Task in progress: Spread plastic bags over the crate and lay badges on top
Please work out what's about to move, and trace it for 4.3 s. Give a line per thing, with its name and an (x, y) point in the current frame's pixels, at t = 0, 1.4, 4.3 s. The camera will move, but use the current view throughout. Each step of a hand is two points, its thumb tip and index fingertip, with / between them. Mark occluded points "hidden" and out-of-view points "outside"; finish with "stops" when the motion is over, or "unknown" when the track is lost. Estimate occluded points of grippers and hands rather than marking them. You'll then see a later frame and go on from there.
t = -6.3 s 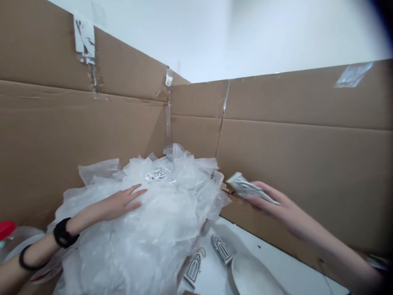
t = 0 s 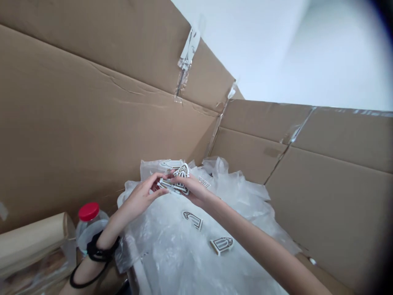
bunch of white arched badges: (175, 179) (193, 178) hidden
left hand: (170, 186)/(169, 179) (159, 218)/(163, 206) unknown
right hand: (170, 180)/(172, 174) (186, 173)/(194, 181) outside

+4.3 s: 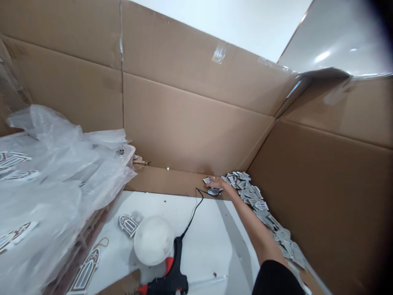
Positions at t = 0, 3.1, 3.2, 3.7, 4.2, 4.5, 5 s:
bunch of white arched badges: (212, 186) (160, 168) (157, 168) (112, 192) outside hidden outside
right hand: (209, 182)/(210, 179) (161, 169)/(164, 166) (157, 170)/(160, 167) unknown

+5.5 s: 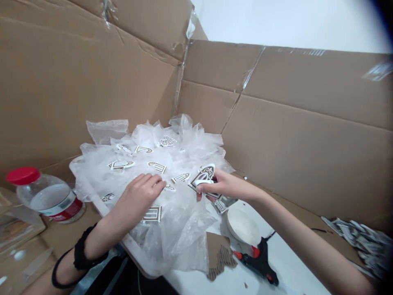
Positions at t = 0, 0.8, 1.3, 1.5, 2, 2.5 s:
translucent plastic bags: (163, 193) (163, 193) (154, 184) stops
bunch of white arched badges: (208, 184) (183, 173) (202, 189) (197, 201) hidden hidden
white arched badge: (167, 188) (161, 202) stops
left hand: (162, 190)/(163, 191) (162, 206)/(158, 204) (162, 243)/(185, 229) (160, 236)/(181, 230) (176, 275)/(172, 261) (171, 287)/(187, 262)
right hand: (194, 191)/(197, 195) (171, 181)/(173, 175) (192, 188)/(193, 190) (187, 198)/(185, 199) (165, 218)/(169, 221) (174, 204)/(163, 202)

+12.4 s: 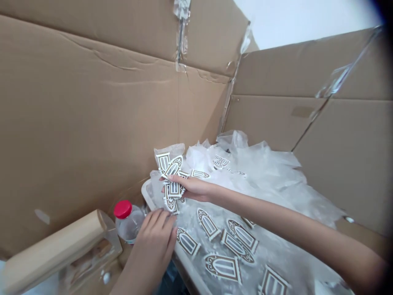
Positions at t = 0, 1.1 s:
large bunch of white arched badges: (173, 179) (196, 181)
left hand: (174, 227)/(178, 222) (172, 207)/(170, 206)
right hand: (166, 176)/(159, 181) (191, 181)/(197, 198)

